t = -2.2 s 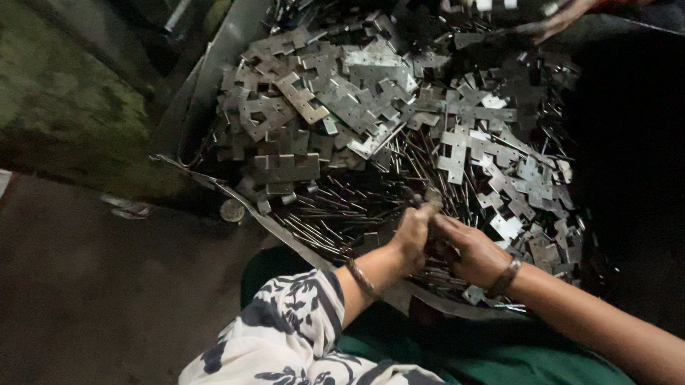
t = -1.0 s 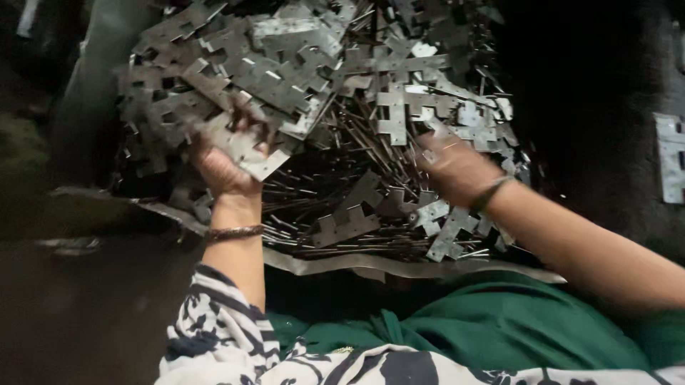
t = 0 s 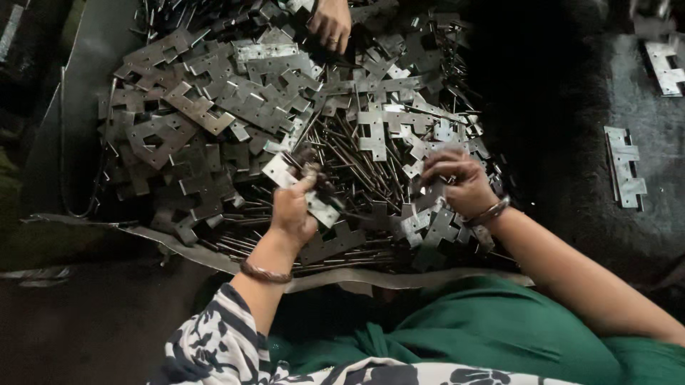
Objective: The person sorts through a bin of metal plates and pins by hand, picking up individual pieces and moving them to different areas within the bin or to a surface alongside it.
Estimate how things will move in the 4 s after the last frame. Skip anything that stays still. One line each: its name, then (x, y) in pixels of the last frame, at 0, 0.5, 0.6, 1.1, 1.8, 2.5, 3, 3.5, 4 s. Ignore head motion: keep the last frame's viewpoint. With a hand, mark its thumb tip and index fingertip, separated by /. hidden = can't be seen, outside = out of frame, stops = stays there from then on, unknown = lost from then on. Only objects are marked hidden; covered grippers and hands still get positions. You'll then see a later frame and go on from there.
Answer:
notched steel hinge leaf: (301, 190) (348, 208) (366, 181) (472, 171) (632, 173) (632, 173) hidden hidden hidden
flat notched metal plate: (430, 198) (360, 213) (376, 184) (477, 175) (636, 175) (636, 175) hidden hidden hidden
notched steel hinge leaf: hidden hidden hidden hidden (277, 130) (357, 223) (351, 207) (460, 160) (638, 145)
flat notched metal plate: hidden hidden hidden hidden hidden (441, 177) (401, 184) (465, 163) hidden
left hand: (316, 172)/(319, 155) (349, 185)/(373, 188) (362, 200)/(363, 174) (243, 200)/(223, 170) (267, 174)/(258, 138) (361, 235)/(364, 215) (348, 190)/(362, 174) (281, 191)/(268, 158) (272, 223)/(264, 203)
right hand: (424, 188)/(422, 178) (376, 230)/(343, 204) (395, 198)/(379, 165) (480, 187)/(476, 163) (506, 144)/(514, 130) (455, 182)/(448, 150) (414, 201)/(414, 181) (473, 189)/(459, 166) (632, 166)/(651, 131)

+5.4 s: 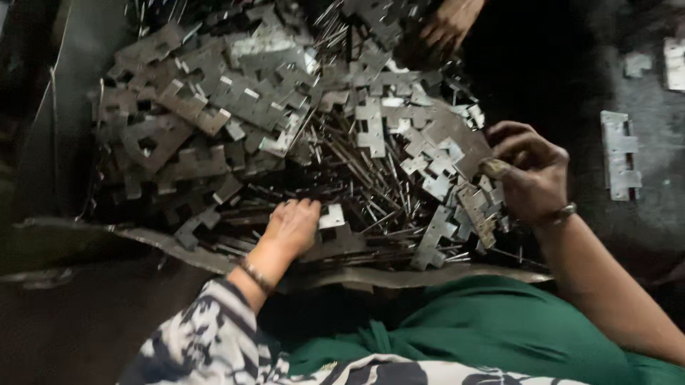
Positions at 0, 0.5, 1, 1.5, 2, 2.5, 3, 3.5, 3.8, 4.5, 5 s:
notched steel hinge leaf: (319, 217) (342, 196) (648, 109) hidden hidden hidden hidden hidden hidden hidden hidden
flat notched metal plate: (458, 139) (365, 204) (650, 112) hidden hidden hidden hidden hidden hidden hidden hidden
notched steel hinge leaf: hidden hidden hidden hidden (248, 153) (305, 216) (310, 203) (409, 161) outside (638, 152) (638, 152)
flat notched metal plate: hidden hidden (328, 249) (328, 249) (315, 244) (375, 216) (434, 166) (412, 165) outside (642, 155) (642, 155)
notched steel hinge leaf: hidden hidden hidden hidden hidden hidden hidden hidden hidden (350, 225) (271, 172)
left hand: (307, 221)/(314, 211) (342, 183)/(360, 174) (251, 181)/(211, 164) (251, 180)/(228, 167) (190, 145)/(227, 115) (297, 220)/(299, 214) (324, 191)/(330, 175) (306, 202)/(291, 173) (255, 187)/(222, 163) (344, 240)/(352, 217) (276, 150)/(290, 138)
right hand: (487, 162)/(492, 156) (377, 214)/(364, 178) (624, 137)/(647, 106) (550, 140)/(548, 121) (346, 251)/(317, 224) (392, 203)/(381, 194) (438, 162)/(438, 134) (430, 180)/(426, 151) (630, 152)/(665, 104) (471, 223)/(464, 187) (486, 201)/(481, 183)

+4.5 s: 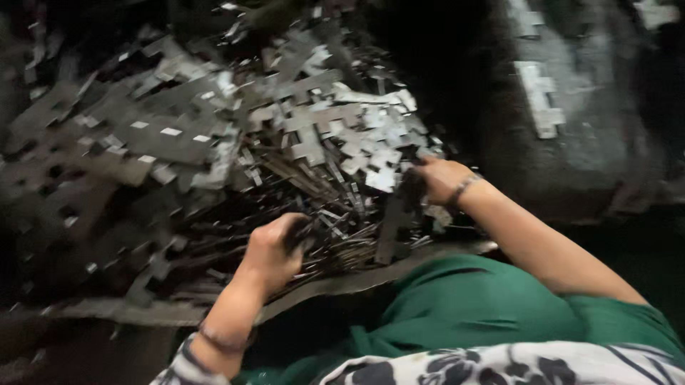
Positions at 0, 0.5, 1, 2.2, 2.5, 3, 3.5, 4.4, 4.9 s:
notched steel hinge leaf: (300, 230) (212, 191) (307, 202) (554, 82) (617, 111) (600, 118) stops
flat notched metal plate: (412, 187) (419, 187) (414, 187) (560, 85) (619, 113) (607, 123) stops
notched steel hinge leaf: hidden hidden hidden hidden hidden (224, 174) (340, 232) (393, 175) (513, 116)
flat notched metal plate: hidden hidden hidden hidden hidden (375, 187) (449, 130) (398, 177) (517, 121)
left hand: (304, 243)/(307, 219) (213, 167)/(225, 153) (319, 198)/(322, 190) (244, 153)/(213, 135) (227, 160)/(204, 142) (236, 165)/(246, 149) (330, 242)/(340, 219) (219, 154)/(179, 135) (237, 210)/(218, 206)
right hand: (429, 200)/(416, 166) (437, 177)/(429, 160) (437, 182)/(434, 166) (566, 97)/(578, 66) (621, 120)/(629, 94) (374, 201)/(381, 181) (463, 110)/(449, 110) (413, 176)/(404, 151) (506, 142)/(505, 113)

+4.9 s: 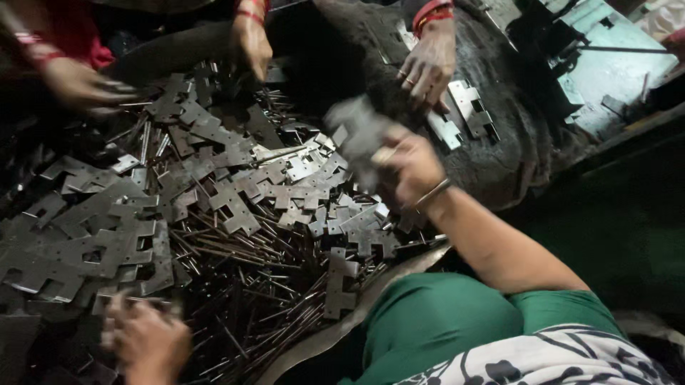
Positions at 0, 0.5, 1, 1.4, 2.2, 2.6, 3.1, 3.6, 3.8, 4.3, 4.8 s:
notched steel hinge leaf: (361, 141) (494, 88) (466, 109) stops
flat notched metal plate: (365, 144) (496, 90) (464, 118) (464, 118) hidden hidden hidden hidden hidden hidden hidden
notched steel hinge leaf: hidden (154, 313) (167, 313) (245, 321) outside outside (412, 93) (354, 149) stops
notched steel hinge leaf: hidden hidden hidden hidden hidden hidden hidden (124, 340) (103, 331) (227, 309) (147, 332)
flat notched metal plate: hidden hidden hidden hidden hidden hidden hidden hidden hidden (285, 224) (316, 216)
left hand: (176, 310)/(155, 314) (152, 315)/(172, 298) (227, 294)/(223, 282) (297, 302)/(299, 284) (225, 278)/(259, 259) (232, 270)/(230, 255) (131, 330)/(94, 308) (120, 332)/(125, 319) (151, 292)/(144, 276) (252, 295)/(255, 277) (187, 306)/(189, 295)
right hand: (381, 156)/(371, 132) (497, 92)/(502, 78) (342, 244)/(318, 231) (348, 260)/(333, 248) (268, 289)/(221, 303) (289, 246)/(259, 223) (426, 119)/(427, 74) (332, 239)/(312, 203) (338, 225)/(322, 196) (328, 196)/(322, 186) (350, 192)/(338, 187)

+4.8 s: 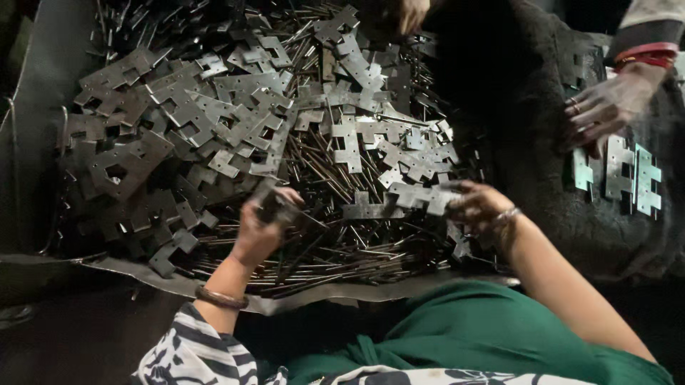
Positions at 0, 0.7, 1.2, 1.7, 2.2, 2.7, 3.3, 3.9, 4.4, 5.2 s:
notched steel hinge leaf: (278, 206) (343, 220) (441, 166) (582, 152) (585, 163) (585, 163) hidden hidden hidden hidden
flat notched metal plate: (426, 197) (351, 224) (446, 169) (584, 155) (589, 165) (589, 165) hidden hidden hidden hidden
notched steel hinge leaf: hidden hidden hidden (334, 227) (253, 190) (298, 225) (293, 200) (371, 186) (601, 152) (594, 162)
flat notched metal plate: hidden hidden hidden hidden (363, 210) (390, 202) (408, 169) (377, 187) (603, 155) (598, 164)
left hand: (289, 206)/(294, 199) (352, 209)/(360, 195) (183, 201)/(169, 185) (310, 230)/(314, 222) (227, 155)/(259, 151) (303, 228)/(302, 212) (305, 194)/(306, 183) (331, 232)/(318, 201) (209, 239)/(213, 222) (339, 236)/(337, 210)
right hand: (458, 195)/(446, 184) (365, 227)/(350, 206) (460, 177)/(456, 161) (564, 174)/(589, 146) (392, 220)/(375, 194) (397, 200)/(382, 183) (427, 183)/(424, 160) (397, 201)/(384, 174) (581, 178)/(610, 140) (452, 203)/(450, 179)

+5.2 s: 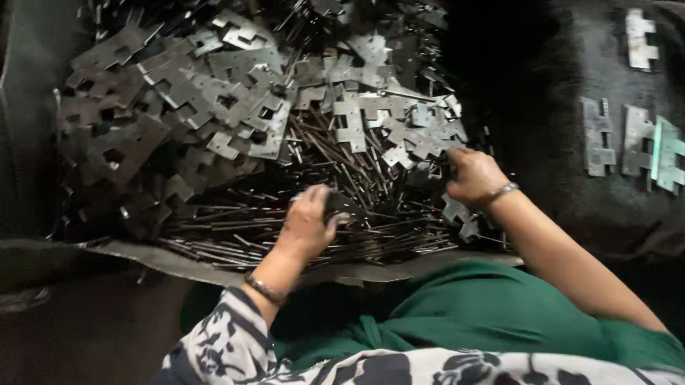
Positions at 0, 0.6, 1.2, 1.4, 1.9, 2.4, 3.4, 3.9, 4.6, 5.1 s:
notched steel hinge leaf: (334, 209) (258, 162) (335, 181) (338, 183) (438, 147) (631, 115) hidden hidden hidden hidden
flat notched metal plate: hidden (395, 200) (435, 158) (404, 146) (443, 148) (633, 119) hidden hidden hidden hidden
notched steel hinge leaf: hidden hidden hidden hidden hidden (237, 160) (338, 234) (315, 184) (321, 177) (305, 198)
flat notched metal plate: hidden hidden hidden hidden hidden hidden (452, 174) (431, 149) (334, 187) (375, 149)
left hand: (334, 214)/(333, 188) (291, 186)/(287, 147) (340, 190)/(347, 176) (344, 167)/(357, 162) (279, 133)/(250, 118) (231, 175)/(210, 157) (341, 233)/(352, 224) (332, 188)/(340, 168) (290, 170)/(334, 154) (312, 186)/(321, 171)
right hand: (450, 181)/(448, 157) (421, 210)/(413, 188) (449, 175)/(444, 152) (418, 174)/(413, 147) (446, 167)/(438, 142) (591, 155)/(617, 120) (465, 178)/(476, 168) (446, 169)/(444, 147) (381, 215)/(361, 195) (414, 168)/(402, 151)

